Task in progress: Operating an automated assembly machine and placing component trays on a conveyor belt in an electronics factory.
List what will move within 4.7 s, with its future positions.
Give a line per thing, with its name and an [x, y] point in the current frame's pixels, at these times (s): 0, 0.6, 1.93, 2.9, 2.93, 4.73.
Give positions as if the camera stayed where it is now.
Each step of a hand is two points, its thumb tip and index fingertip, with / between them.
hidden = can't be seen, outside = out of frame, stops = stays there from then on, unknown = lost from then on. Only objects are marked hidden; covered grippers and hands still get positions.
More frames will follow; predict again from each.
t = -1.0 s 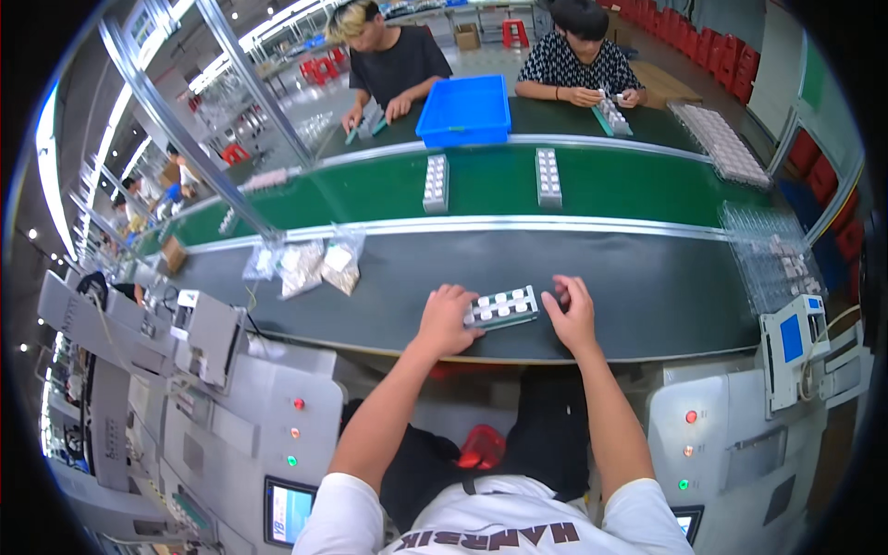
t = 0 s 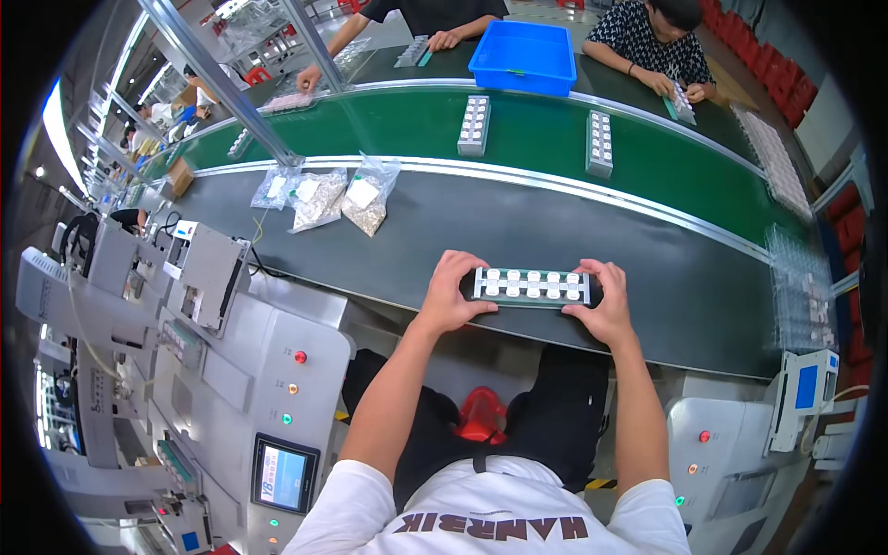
gray-green fixture tray with white components: [531, 286] [524, 283] [746, 494] [755, 485] stops
left hand: [492, 307]/[485, 270] [438, 251]/[434, 232] [437, 248]/[442, 246] [436, 245]/[436, 238] [437, 250]/[437, 243] [442, 261]/[442, 255]
right hand: [567, 309]/[584, 264] [540, 304]/[536, 252] [748, 492]/[748, 507] [743, 485]/[745, 497] [721, 491]/[728, 497] [586, 256]/[591, 252]

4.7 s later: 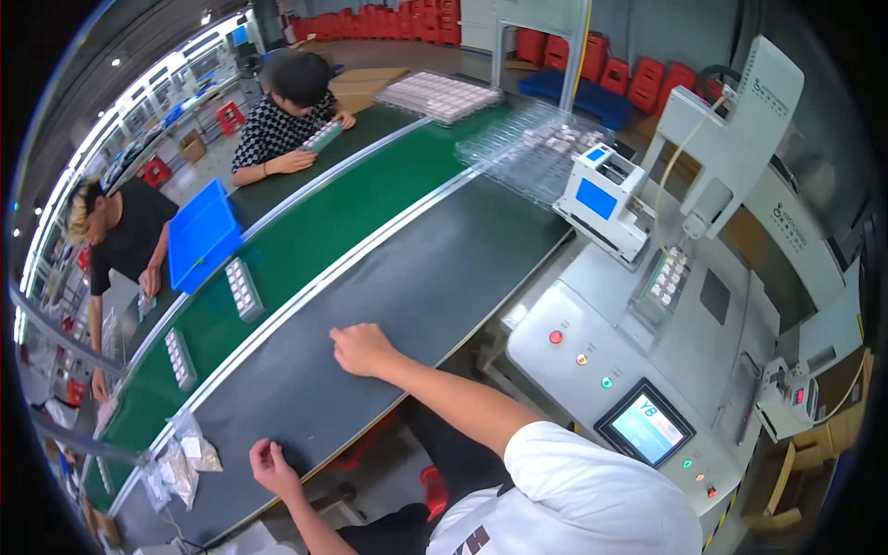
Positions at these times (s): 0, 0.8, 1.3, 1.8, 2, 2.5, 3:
left hand: [271, 445]/[267, 441] [278, 445]/[276, 443] [280, 446]/[277, 444] [280, 445]/[277, 443] [279, 447]/[277, 446] [278, 449]/[276, 447] [289, 442]/[285, 441]

